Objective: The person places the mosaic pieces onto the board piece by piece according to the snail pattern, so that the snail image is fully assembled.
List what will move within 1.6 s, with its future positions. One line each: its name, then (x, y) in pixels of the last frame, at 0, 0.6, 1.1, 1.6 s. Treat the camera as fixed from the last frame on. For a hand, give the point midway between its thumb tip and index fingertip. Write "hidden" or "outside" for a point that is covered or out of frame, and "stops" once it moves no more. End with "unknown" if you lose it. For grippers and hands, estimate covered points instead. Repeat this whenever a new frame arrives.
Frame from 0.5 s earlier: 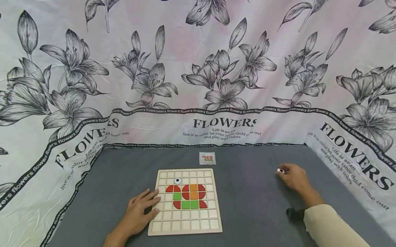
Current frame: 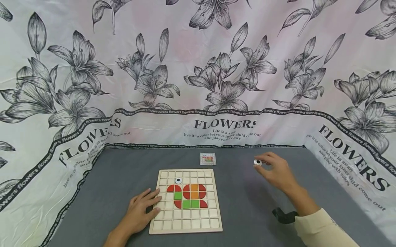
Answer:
white round eye piece with black pupil: (257, 163) (214, 162) (179, 168) (171, 178)
right hand: (256, 162) (213, 163) (179, 169) (171, 177)

